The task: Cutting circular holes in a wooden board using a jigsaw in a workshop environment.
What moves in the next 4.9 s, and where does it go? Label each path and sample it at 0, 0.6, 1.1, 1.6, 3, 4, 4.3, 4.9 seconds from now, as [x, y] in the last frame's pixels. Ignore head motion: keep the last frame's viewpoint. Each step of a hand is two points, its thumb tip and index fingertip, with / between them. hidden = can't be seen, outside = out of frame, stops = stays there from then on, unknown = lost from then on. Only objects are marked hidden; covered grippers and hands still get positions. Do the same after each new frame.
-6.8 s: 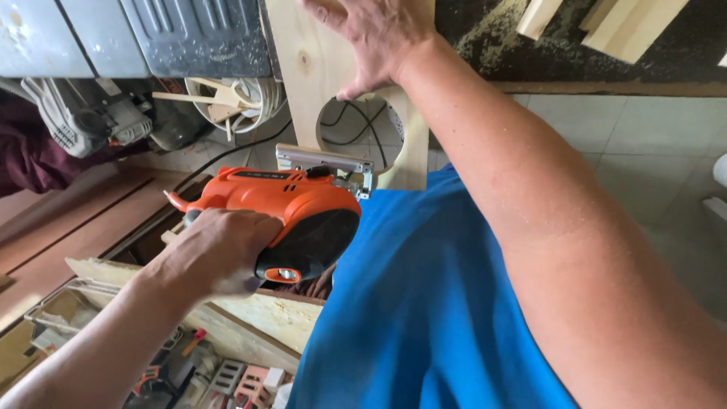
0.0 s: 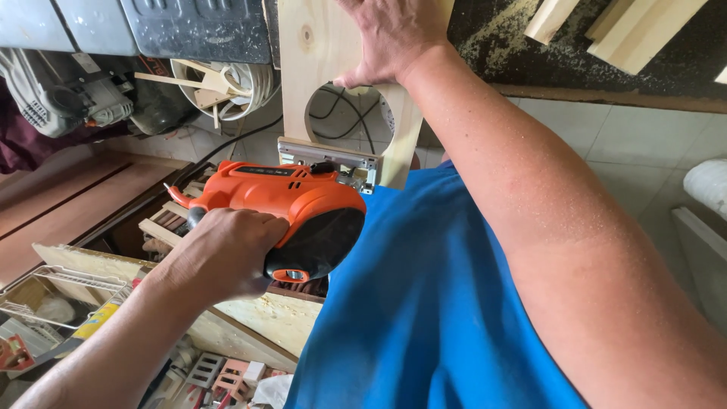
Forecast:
orange and black jigsaw: [291, 204] [300, 211] [279, 215] [219, 244] [171, 273] [176, 257] [195, 209] [233, 158]
wooden board with two round holes: hidden hidden hidden [355, 36] [243, 30] [322, 19] [332, 17] [328, 15]
left hand: [253, 269]/[255, 257] [269, 269]/[273, 259] [247, 274]/[247, 270] [181, 313]/[178, 315] [181, 316]/[166, 320] [149, 308]/[151, 311] [161, 275]/[174, 266] [184, 204]/[200, 202]

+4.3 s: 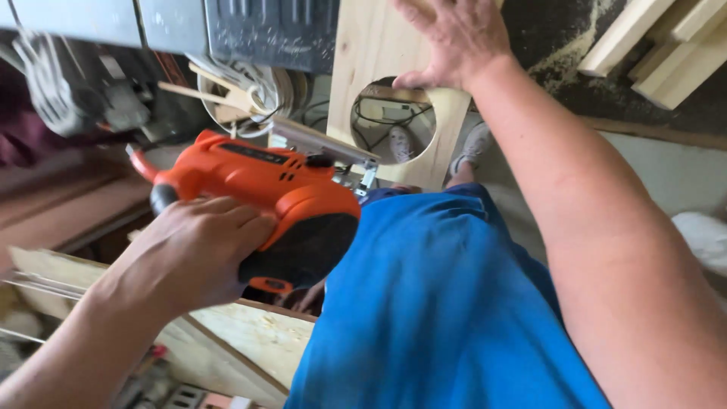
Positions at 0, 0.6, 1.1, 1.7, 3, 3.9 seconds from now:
orange and black jigsaw: [275, 195] [308, 154] [311, 156] [315, 164] [322, 176] [319, 172]
left hand: [233, 258]/[249, 250] [261, 191]/[274, 191] [256, 196]/[271, 196] [259, 205]/[279, 208] [268, 220]/[279, 214] [263, 212]/[281, 211]

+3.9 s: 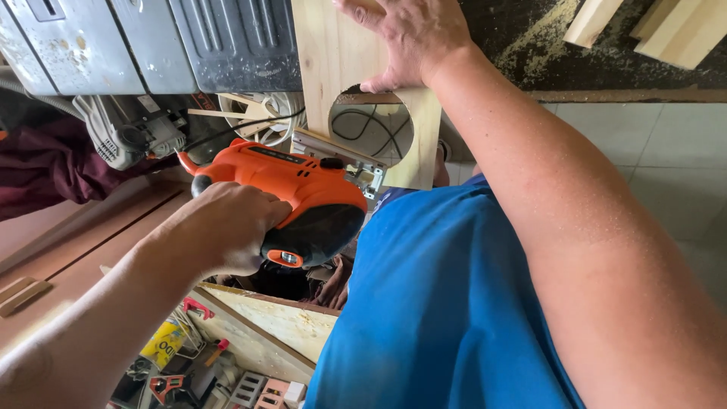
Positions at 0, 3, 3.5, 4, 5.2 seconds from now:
orange and black jigsaw: [293, 193] [248, 245] [273, 230] [302, 209] [334, 211]
left hand: [242, 240]/[260, 237] [212, 303]/[202, 305] [245, 280]/[241, 280] [284, 259]/[272, 250] [300, 272]/[299, 262]

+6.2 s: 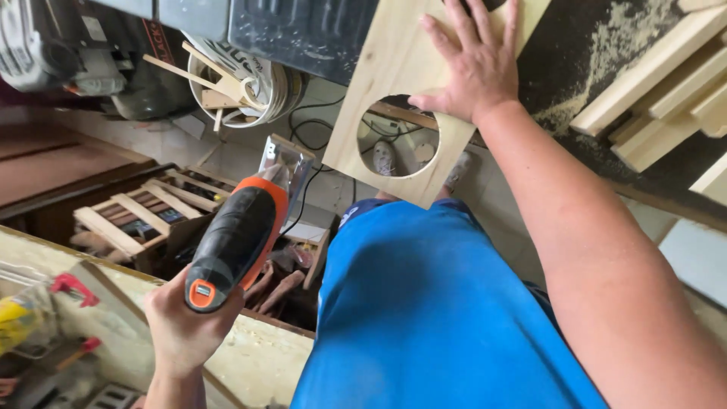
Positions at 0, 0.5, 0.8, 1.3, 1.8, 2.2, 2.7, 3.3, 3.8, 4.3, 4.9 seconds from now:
orange and black jigsaw: [241, 229] [227, 237] [226, 238] [240, 248] [246, 275] [250, 297] [249, 301] [263, 303] [269, 297] [272, 283] [270, 280]
wooden board with two round holes: [429, 59] [426, 60] [429, 57] [437, 54] [435, 63] [409, 69] [413, 62] [416, 52] [428, 47] [428, 66] [409, 80]
left hand: [229, 292]/[212, 298] [232, 287]/[210, 284] [232, 288]/[217, 283] [247, 298]/[241, 298] [259, 318]/[252, 317] [262, 332]/[257, 340] [262, 334]/[255, 344] [276, 339]/[270, 349] [281, 329]/[278, 338] [282, 320]/[278, 327] [276, 319]/[272, 327]
right hand: [413, 98]/[425, 15] [402, 100]/[425, 11] [410, 89]/[424, 13] [420, 92]/[426, 14] [475, 139]/[418, 121] [409, 152]/[388, 136] [464, 49]/[473, 9] [379, 28]/outside outside outside [427, 124]/[384, 43]

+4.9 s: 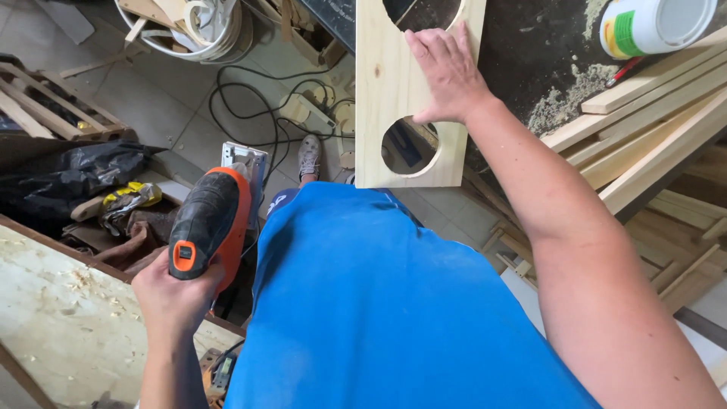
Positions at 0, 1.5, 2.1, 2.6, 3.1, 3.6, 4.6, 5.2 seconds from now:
orange and black jigsaw: [214, 222] [328, 119] [352, 94] [358, 88] [349, 94] [358, 88] [342, 109] [335, 127]
wooden board with two round holes: [413, 75] [393, 66] [388, 58] stops
left hand: [211, 267]/[202, 276] [290, 151]/[286, 158] [304, 118]/[315, 128] [322, 105]/[320, 110] [306, 111]/[312, 118] [317, 104]/[317, 115] [294, 127]/[304, 136] [288, 145]/[298, 157]
right hand: [411, 120]/[408, 33] [382, 77]/[412, 12] [375, 75]/[404, 15] [370, 78]/[400, 16] [372, 78]/[401, 16] stops

